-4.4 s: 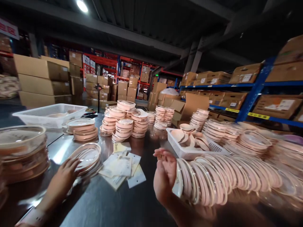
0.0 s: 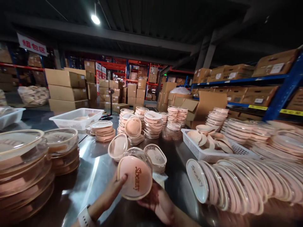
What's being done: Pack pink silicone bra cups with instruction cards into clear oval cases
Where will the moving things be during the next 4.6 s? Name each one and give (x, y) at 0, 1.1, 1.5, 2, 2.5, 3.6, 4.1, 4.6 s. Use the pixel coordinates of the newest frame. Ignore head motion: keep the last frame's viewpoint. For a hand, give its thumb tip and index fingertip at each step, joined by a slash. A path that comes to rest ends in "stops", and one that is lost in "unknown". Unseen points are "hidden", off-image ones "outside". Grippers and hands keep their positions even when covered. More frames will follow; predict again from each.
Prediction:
clear oval case with logo lid: (135, 175) (134, 188) (135, 190) (148, 209) (136, 174) (139, 203) (132, 182) (133, 184)
pair of pink silicone bra cups: (135, 175) (134, 190) (134, 192) (146, 212) (135, 173) (136, 200) (134, 175) (135, 171)
yellow and white instruction card packet: hidden (137, 178) (139, 181) (149, 206) (139, 164) (147, 194) (135, 168) (136, 164)
left hand: (129, 174)/(129, 163) (123, 183)/(130, 173) (126, 182)/(132, 175) (134, 193)/(133, 195) (119, 171)/(136, 173) (115, 179)/(136, 190) (119, 172)/(128, 169) (117, 176)/(125, 170)
right hand: (152, 180)/(143, 178) (144, 190)/(147, 188) (142, 188)/(144, 189) unknown

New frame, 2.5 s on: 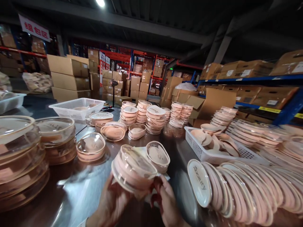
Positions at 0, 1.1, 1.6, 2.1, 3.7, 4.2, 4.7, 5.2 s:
clear oval case with logo lid: (134, 170) (136, 200) (129, 179) (130, 181) (115, 155) stops
pair of pink silicone bra cups: (133, 170) (132, 200) (131, 172) (133, 169) (119, 182) (130, 198) (134, 212) (133, 211)
yellow and white instruction card packet: (138, 161) (145, 193) (133, 165) (135, 161) (120, 226) (166, 160) (144, 170) (137, 179)
left hand: (115, 167)/(134, 171) (111, 176)/(133, 188) (116, 167)/(126, 165) (113, 172)/(123, 166) (121, 164)/(121, 166) (122, 166)/(141, 177) (128, 177)/(148, 195) (130, 178)/(145, 196)
right hand: (157, 178)/(152, 182) (151, 178)/(153, 186) (148, 201)/(141, 194) (153, 193)/(145, 186) outside (169, 162)/(168, 163) (158, 184)/(150, 178) (146, 199)/(142, 192)

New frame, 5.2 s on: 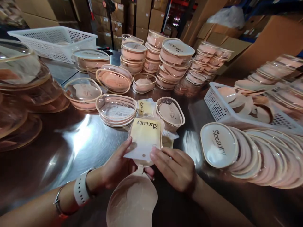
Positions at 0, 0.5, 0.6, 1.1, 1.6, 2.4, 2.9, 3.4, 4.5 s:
pair of pink silicone bra cups: (140, 170) (135, 164) (135, 163) (135, 162) (134, 163) (135, 159) (134, 159) (135, 158) (138, 153)
yellow and white instruction card packet: (144, 140) (140, 134) (139, 134) (139, 133) (137, 132) (135, 129) stops
left hand: (136, 138)/(154, 157) (140, 143)/(143, 139) (140, 142)/(143, 140) (140, 141)/(142, 142) (140, 140)/(143, 147) (137, 137)/(141, 140) (137, 137)/(141, 141) (134, 140)/(146, 146) (139, 139)/(145, 136)
right hand: (156, 164)/(151, 155) (148, 176)/(139, 174) (148, 175)/(139, 174) (149, 176)/(140, 175) (148, 177)/(141, 178) (149, 175)/(144, 174) (149, 175)/(145, 175) (150, 174)/(145, 174) (153, 160)/(151, 162)

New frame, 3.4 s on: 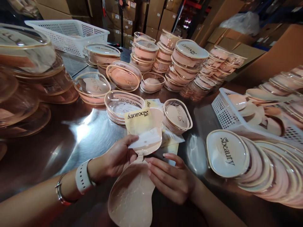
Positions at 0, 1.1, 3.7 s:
pair of pink silicone bra cups: (140, 158) (145, 153) (206, 109)
yellow and white instruction card packet: (143, 129) (144, 128) (180, 153)
left hand: (140, 139)/(152, 147) (146, 139)/(152, 137) (134, 119)/(137, 122)
right hand: (155, 176)/(149, 176) (161, 162)/(158, 164) (251, 134)/(244, 135)

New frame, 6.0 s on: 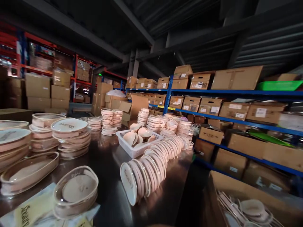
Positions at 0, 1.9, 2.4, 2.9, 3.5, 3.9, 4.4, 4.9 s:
clear oval case with logo lid: (76, 191) (76, 191) (76, 191) (76, 191) (76, 191) (77, 186) (71, 198) outside
stack of filled clear oval cases: (141, 177) (137, 183) (145, 186) (134, 170) (124, 147) (120, 146) stops
oval case lid with logo: hidden hidden hidden hidden hidden hidden (76, 194) outside
pair of pink silicone bra cups: (77, 190) (77, 190) (77, 190) (77, 190) (77, 190) (77, 186) (71, 198) outside

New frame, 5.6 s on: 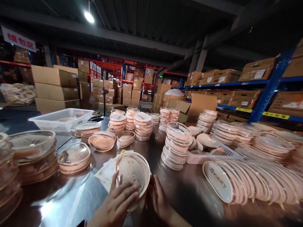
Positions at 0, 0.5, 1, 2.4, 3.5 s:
clear oval case with logo lid: (132, 179) (138, 185) (137, 173) (125, 177) (121, 156)
oval case lid with logo: hidden hidden (138, 178) (157, 177) hidden
pair of pink silicone bra cups: (132, 178) (140, 180) (137, 170) (125, 186) (129, 191)
left hand: (125, 200)/(138, 195) (127, 194)/(128, 180) (127, 190)/(123, 168) (108, 173)/(110, 165) (126, 176)/(118, 190)
right hand: (149, 181)/(144, 185) (149, 176)/(154, 186) unknown

